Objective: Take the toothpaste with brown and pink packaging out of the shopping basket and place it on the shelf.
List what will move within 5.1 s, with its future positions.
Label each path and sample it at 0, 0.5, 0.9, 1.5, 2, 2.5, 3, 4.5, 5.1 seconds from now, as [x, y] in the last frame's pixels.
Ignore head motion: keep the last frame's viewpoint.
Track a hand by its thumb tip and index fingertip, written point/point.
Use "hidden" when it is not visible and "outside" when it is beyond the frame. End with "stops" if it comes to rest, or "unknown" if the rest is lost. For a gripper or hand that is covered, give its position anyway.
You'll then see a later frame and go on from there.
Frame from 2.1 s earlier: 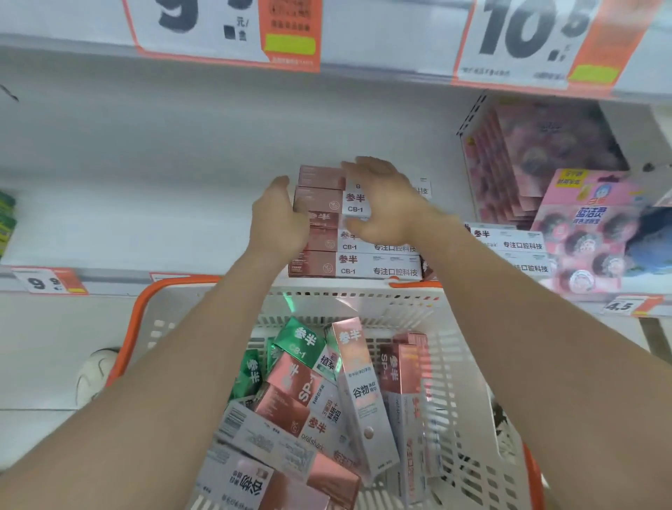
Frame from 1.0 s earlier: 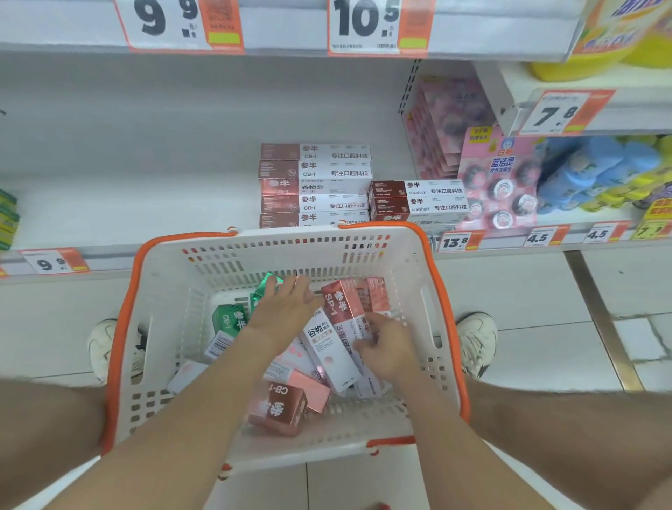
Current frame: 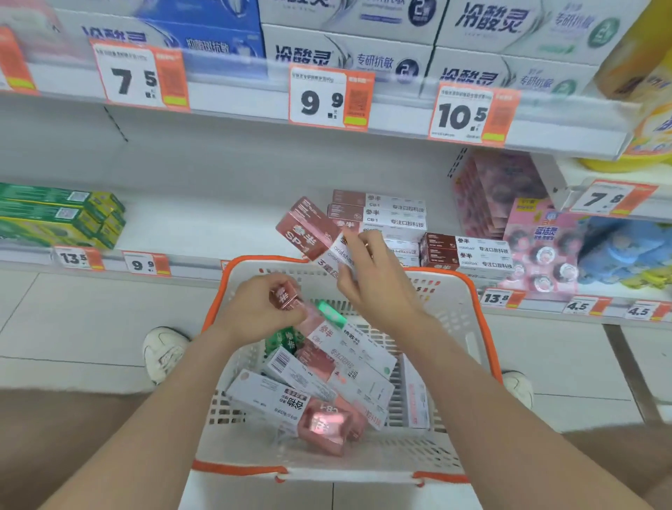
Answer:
pink and white SP-1 toothpaste box: [334, 250] [249, 217] [270, 250] stops
brown and white CB-1 toothpaste box: [338, 336] [323, 318] [330, 328] [358, 298] [372, 263] [372, 227] [375, 234] [381, 234] [381, 234]
pink and white SP-1 toothpaste box: [416, 389] [416, 389] [416, 389] [416, 389] [416, 389] [416, 389] [416, 389] [394, 360] [393, 333]
brown and white CB-1 toothpaste box: [289, 408] [289, 408] [289, 408] [289, 408] [289, 408] [289, 408] [289, 408] [303, 410] [313, 340]
left hand: [307, 318]/[299, 300] [300, 301]/[283, 295] [298, 308]/[294, 288] [316, 301]/[315, 255] [338, 222]/[327, 249] [331, 221]/[333, 221] [327, 242]/[327, 231] [303, 422]/[316, 395] [316, 312]/[331, 325]
right hand: [344, 264]/[347, 231] [262, 231]/[261, 212] [279, 250]/[276, 246] [358, 293]/[365, 305] [375, 296]/[377, 264] [379, 239]/[385, 215] [395, 236]/[388, 229] [417, 375]/[403, 366] [393, 316]/[380, 324]

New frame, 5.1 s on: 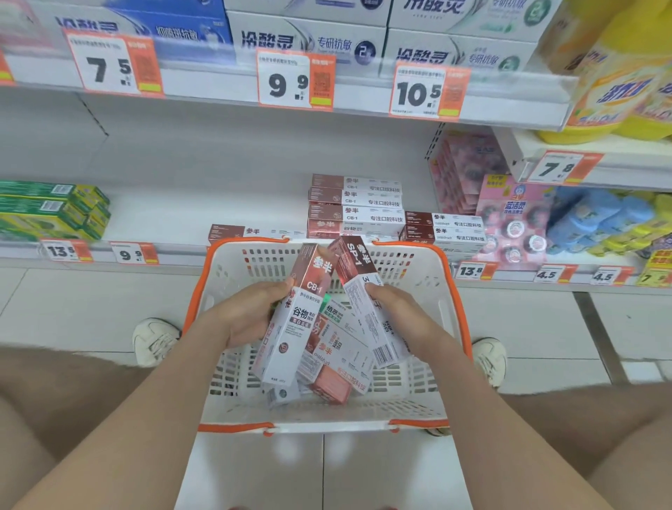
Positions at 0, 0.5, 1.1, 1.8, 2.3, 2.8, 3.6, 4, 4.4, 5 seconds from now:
pink and white SP-1 toothpaste box: [368, 300] [361, 294] [315, 255] [317, 232] [310, 207] [252, 200] [257, 220] stops
brown and white CB-1 toothpaste box: [296, 313] [299, 280] [282, 249] [279, 230] [238, 241] [217, 239] [283, 236] [349, 195] [357, 227] [358, 228]
left hand: [296, 284]/[311, 297] [305, 268]/[298, 266] [277, 231]/[293, 251] [267, 211]/[274, 217] [216, 219]/[226, 235] [199, 221]/[195, 227] [265, 227]/[270, 230] [315, 254]/[312, 233] [319, 274]/[320, 241] [319, 240]/[314, 236]
right hand: [367, 284]/[357, 294] [360, 278]/[347, 286] [310, 250]/[313, 238] [325, 215]/[303, 227] [314, 198]/[307, 191] [261, 206]/[256, 192] [290, 222]/[287, 214] [361, 210]/[360, 182] [374, 235]/[359, 212] [372, 240]/[378, 210]

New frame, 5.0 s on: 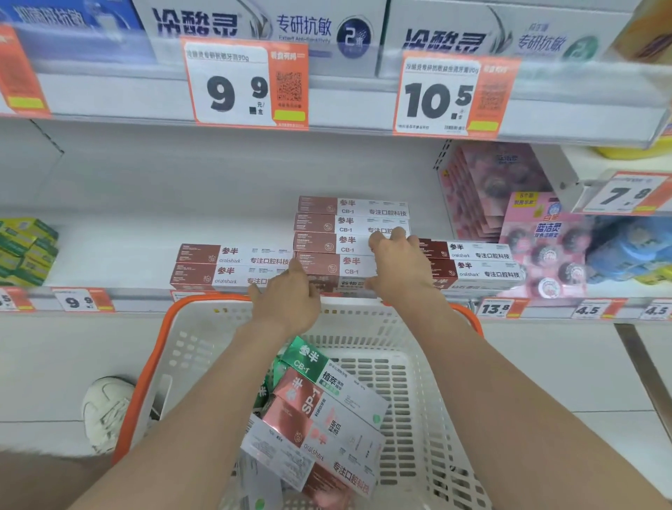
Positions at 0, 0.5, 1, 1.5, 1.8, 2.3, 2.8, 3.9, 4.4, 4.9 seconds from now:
pink and white SP-1 toothpaste box: [331, 412] [331, 412] [321, 412] [326, 417] [333, 401] [348, 403] [338, 405] [300, 408] [262, 336] [189, 204]
pink and white SP-1 toothpaste box: [320, 442] [320, 442] [314, 440] [315, 445] [318, 450] [319, 452] [299, 429] [291, 442] [251, 373] [190, 233]
left hand: [306, 285]/[300, 277] [307, 317]/[310, 308] [262, 476]/[258, 428] [268, 477]/[279, 419] [291, 453]/[282, 419] [279, 421]/[257, 411] [261, 381]/[256, 399] [275, 415]/[267, 402] [219, 323]/[216, 332] [130, 226]/[136, 223]
right hand: [373, 280]/[380, 242] [351, 307]/[332, 309] [346, 460]/[368, 417] [343, 475]/[384, 435] [343, 449]/[369, 413] [392, 388]/[395, 407] [366, 416]/[371, 411] [331, 442]/[315, 401] [254, 405]/[284, 324] [203, 259]/[202, 191]

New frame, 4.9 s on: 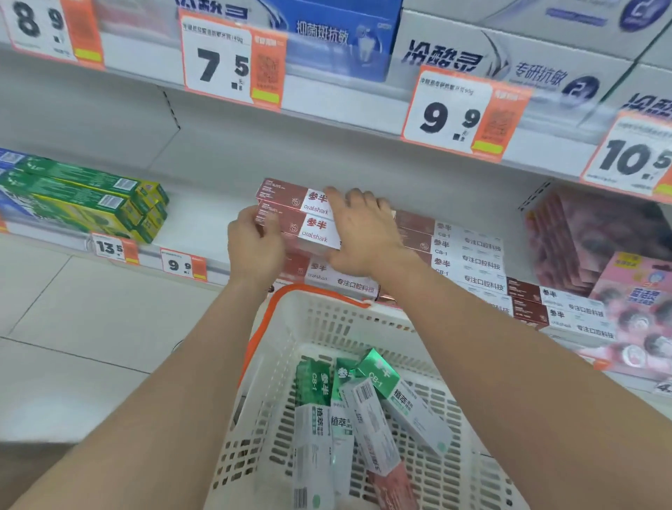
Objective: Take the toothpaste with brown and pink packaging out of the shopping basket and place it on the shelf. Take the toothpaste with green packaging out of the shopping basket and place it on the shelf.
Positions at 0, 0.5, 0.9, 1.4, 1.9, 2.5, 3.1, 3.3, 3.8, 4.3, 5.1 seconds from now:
pink and white SP-1 toothpaste box: [320, 202] [324, 214] [332, 220] stops
pink and white SP-1 toothpaste box: [315, 228] [324, 232] [328, 237] stops
pink and white SP-1 toothpaste box: [378, 442] [378, 442] [378, 442] [378, 442] [363, 430] [373, 379] [404, 345] [377, 309] [328, 246] [328, 257] [331, 260]
left hand: [270, 211]/[268, 209] [283, 220]/[265, 201] [289, 232]/[295, 219] [315, 274]/[320, 268] [308, 410]/[312, 395] [374, 365]/[380, 359] [358, 355]/[356, 299] [325, 316]/[322, 265] [274, 229]/[282, 211] [284, 242]/[256, 240] [317, 250]/[275, 238]
right hand: [319, 254]/[332, 192] [331, 253]/[334, 204] [328, 253]/[341, 212] [346, 303]/[337, 316] [358, 461]/[369, 399] [373, 399]/[372, 358] [458, 345]/[464, 314] [417, 323]/[435, 298] [351, 267]/[364, 238] [390, 282]/[386, 270] [438, 300]/[449, 271]

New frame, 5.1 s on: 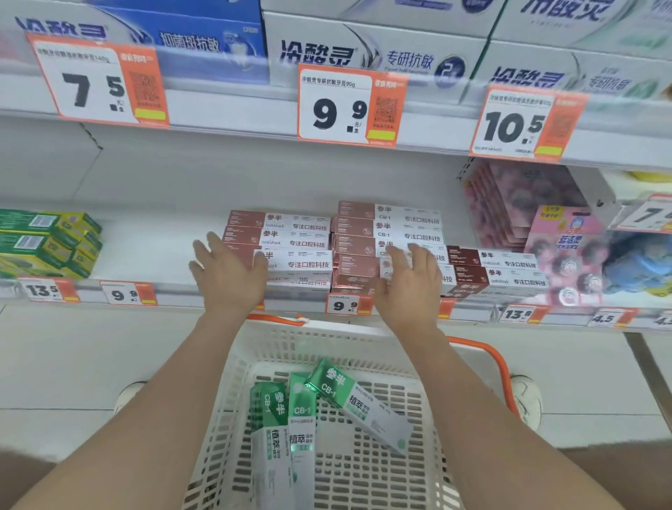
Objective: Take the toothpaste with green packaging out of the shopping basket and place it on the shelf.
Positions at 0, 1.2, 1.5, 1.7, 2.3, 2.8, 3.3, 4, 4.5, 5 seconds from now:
green and white toothpaste box: [360, 405] [360, 405] [360, 405] [360, 405] [360, 405] [360, 405] [360, 405] [360, 405] [360, 405] [344, 393]
left hand: [259, 254]/[214, 250] [265, 251]/[248, 258] [265, 252]/[248, 258] [272, 247]/[230, 258] [343, 274]/[349, 262] [333, 274]/[342, 261] [335, 275]/[341, 264] [340, 270]/[342, 247] [310, 295]/[308, 301] [256, 420]/[239, 380]
right hand: [384, 281]/[390, 252] [331, 281]/[326, 251] [328, 281]/[326, 252] [328, 280]/[326, 251] [448, 287]/[454, 269] [453, 297]/[438, 285] [452, 295]/[440, 283] [417, 284]/[416, 254] [355, 318]/[353, 328] [357, 432]/[365, 398]

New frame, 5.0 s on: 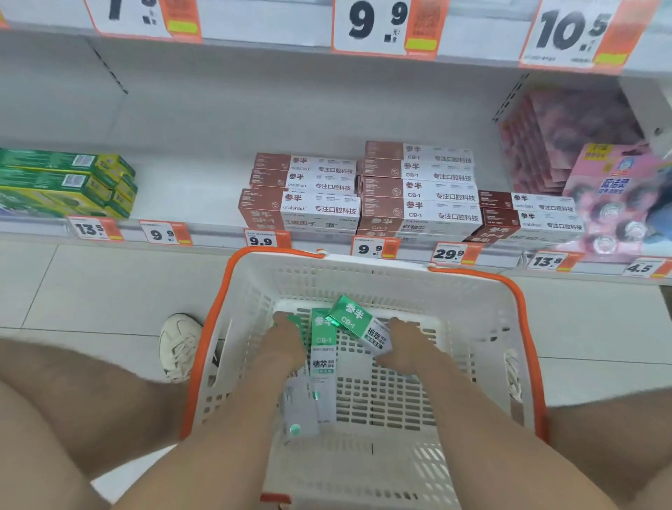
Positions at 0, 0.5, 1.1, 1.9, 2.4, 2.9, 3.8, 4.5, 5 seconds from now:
green and white toothpaste box: [368, 328] [349, 356] [324, 355] [298, 275] [165, 162] [162, 172] [190, 188] stops
green and white toothpaste box: [297, 379] [295, 372] [282, 339] [271, 289] [142, 178] [159, 192] [184, 208] stops
green and white toothpaste box: [323, 365] [323, 365] [323, 365] [323, 365] [323, 365] [323, 365] [323, 365] [309, 359] [303, 327]
left hand: [288, 347]/[271, 313] [301, 351]/[291, 348] [303, 303]/[295, 305] [256, 237]/[262, 243] [120, 182]/[151, 184] [123, 226]/[115, 215] [179, 216]/[185, 217] [256, 327]/[260, 334] [280, 287]/[277, 271]
right hand: [380, 363]/[388, 335] [342, 381]/[356, 339] [296, 362]/[310, 340] [284, 265]/[266, 264] [121, 166]/[172, 136] [173, 201]/[168, 165] [216, 232]/[216, 244] [287, 366]/[304, 357] [295, 316]/[273, 327]

